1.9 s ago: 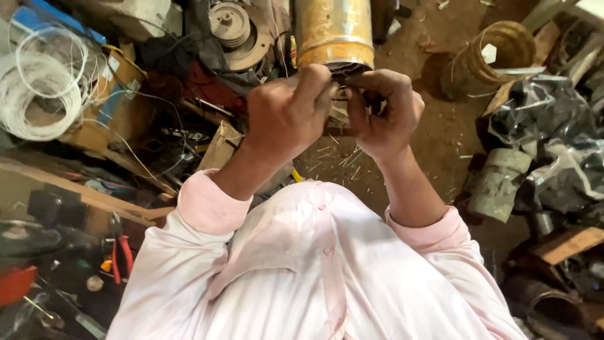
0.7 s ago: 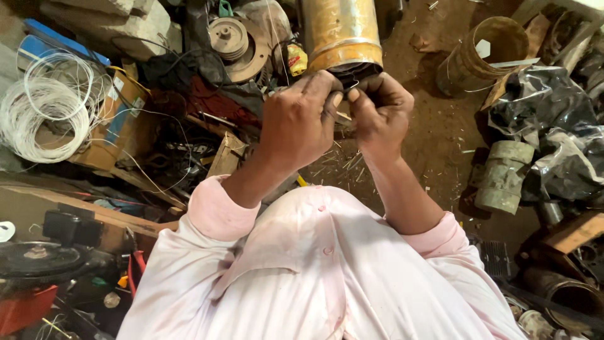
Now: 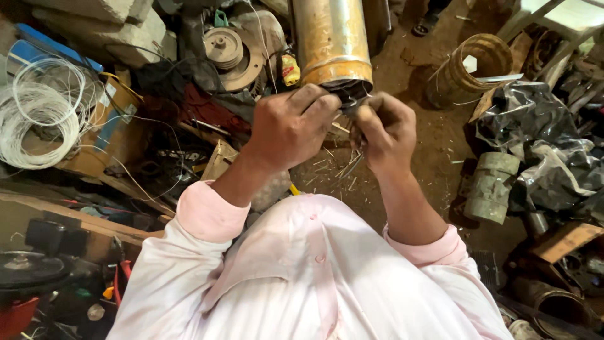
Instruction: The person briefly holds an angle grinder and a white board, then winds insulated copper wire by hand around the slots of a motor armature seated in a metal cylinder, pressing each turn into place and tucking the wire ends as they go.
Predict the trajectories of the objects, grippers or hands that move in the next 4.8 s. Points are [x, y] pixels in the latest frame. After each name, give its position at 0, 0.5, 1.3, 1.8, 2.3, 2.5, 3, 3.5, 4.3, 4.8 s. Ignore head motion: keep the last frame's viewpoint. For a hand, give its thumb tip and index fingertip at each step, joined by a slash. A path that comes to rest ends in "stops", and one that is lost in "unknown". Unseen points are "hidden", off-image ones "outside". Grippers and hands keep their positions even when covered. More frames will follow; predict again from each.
left hand: [331, 110]/[334, 102] [331, 111]/[330, 104] [324, 109]/[328, 103] [322, 110]/[331, 99] [329, 117]/[326, 107] [327, 113]/[328, 108] [322, 107]/[327, 100] [320, 104]/[306, 92] [314, 88]/[313, 61] [318, 119]/[312, 100]
right hand: [361, 108]/[361, 118] [351, 109]/[353, 106] [349, 115]/[349, 105] [349, 112]/[352, 98] [342, 108]/[344, 104] [342, 108]/[346, 104] [345, 109]/[344, 102] [353, 110]/[362, 99] [342, 116]/[339, 105] [337, 112]/[341, 106]

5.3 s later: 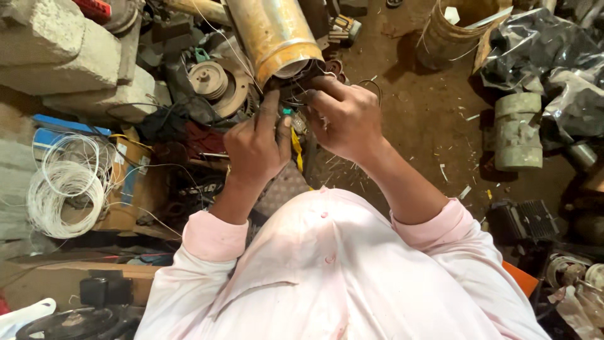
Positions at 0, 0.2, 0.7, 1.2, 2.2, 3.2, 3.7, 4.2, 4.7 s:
dark insulated winding wire: [295, 86] [294, 84] [302, 75] [308, 77] [316, 75] [315, 73] [311, 77] [306, 76] [303, 72]
left hand: [286, 118]/[274, 90] [280, 112]/[277, 95] [295, 97]/[290, 96] [292, 104]/[295, 98] [305, 96]/[299, 96] [309, 74]/[278, 30] [292, 71]/[274, 34] [290, 62]/[273, 36] [282, 59]/[271, 39]
right hand: [308, 108]/[308, 99] [311, 101]/[311, 88] [317, 90]/[318, 80] [321, 84]/[324, 74] [322, 61]/[337, 35] [328, 55]/[338, 19] [327, 53]/[332, 35] [318, 58]/[325, 36] [320, 52]/[320, 33]

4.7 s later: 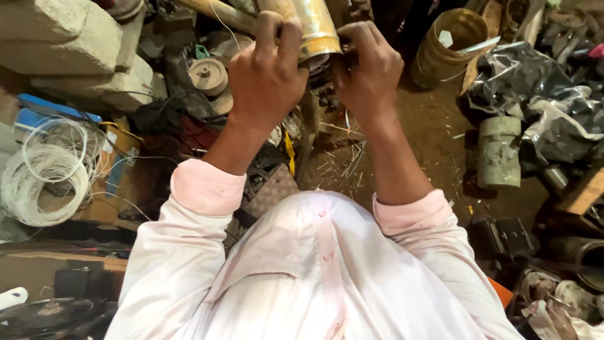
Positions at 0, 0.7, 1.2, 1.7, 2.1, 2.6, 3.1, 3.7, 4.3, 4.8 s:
dark insulated winding wire: [320, 70] [311, 81] [296, 82] [312, 76] [349, 55] [339, 68] [340, 63] [334, 73] [326, 79] [326, 77]
left hand: [299, 55]/[293, 33] [283, 99]/[281, 89] [279, 104]/[277, 96] [295, 100]/[295, 92] [314, 68]/[317, 31] [314, 68]/[312, 28] [305, 64]/[312, 32] [340, 121]/[331, 78] [336, 122]/[330, 95] [336, 123]/[325, 78]
right hand: [338, 52]/[341, 33] [350, 89]/[354, 79] [314, 89]/[313, 86] [327, 77]/[332, 80] [334, 76]/[338, 73] [346, 69]/[354, 66] [343, 63]/[347, 52] [340, 61]/[347, 57] [332, 66]/[338, 60] [335, 66]/[340, 58]

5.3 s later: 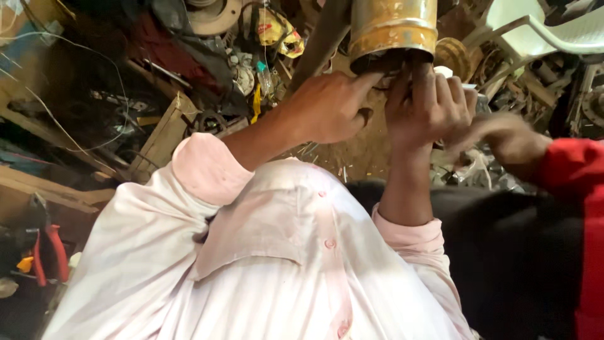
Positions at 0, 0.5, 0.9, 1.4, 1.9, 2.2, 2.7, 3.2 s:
dark insulated winding wire: [391, 64] [396, 63] [397, 57] [402, 55] [399, 63] [397, 66] [391, 67] [388, 69]
left hand: [362, 117]/[376, 67] [401, 93]/[396, 93] [402, 78]/[394, 62] [411, 74]/[403, 67] [406, 83]/[397, 80] [391, 103]/[388, 63] [359, 102]/[384, 66] [351, 100]/[381, 70]
right hand: [413, 62]/[420, 59] [396, 79]/[418, 54] [404, 68]/[419, 50] [412, 67]/[423, 49] [410, 75]/[423, 57] [409, 70]/[421, 57] [410, 51]/[421, 59] [408, 62]/[416, 45]

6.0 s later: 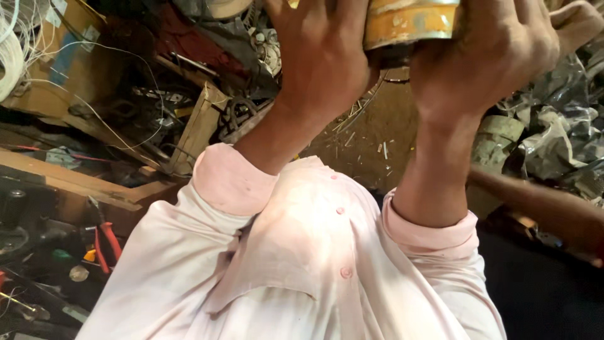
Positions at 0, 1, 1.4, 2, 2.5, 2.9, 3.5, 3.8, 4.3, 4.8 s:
dark insulated winding wire: [394, 59] [409, 46] [413, 49] [406, 55] [400, 60] [400, 59] [406, 62] stops
left hand: [353, 29]/outside [348, 49]/[335, 26] [349, 45]/[333, 32] [346, 48]/[329, 38] [340, 50]/[324, 45] [402, 27]/outside unknown
right hand: outside [371, 84]/[391, 53] [398, 71]/[405, 77] [394, 52]/[403, 63] [398, 52]/[401, 66] [384, 80]/[404, 63] outside [475, 127]/[543, 79] [492, 81]/outside [462, 132]/[500, 16]

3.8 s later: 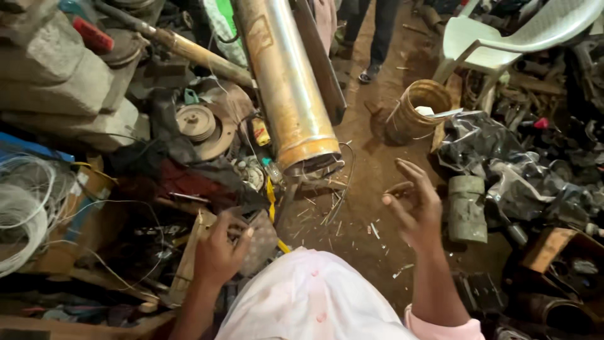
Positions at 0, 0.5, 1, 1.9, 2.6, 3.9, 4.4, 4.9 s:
left hand: [247, 222]/[234, 199] [239, 219]/[207, 171] [292, 194]/[268, 152] [306, 206]/[302, 187] [312, 193]/[300, 185] [313, 198]/[312, 176] [317, 203]/[315, 173] [324, 190]/[317, 174]
right hand: [388, 192]/[408, 156] [378, 164]/[433, 111] [364, 196]/[368, 132] [339, 183]/[342, 168] [326, 178]/[319, 167] [335, 183]/[343, 183] [342, 196]/[335, 181] [334, 170]/[348, 160]

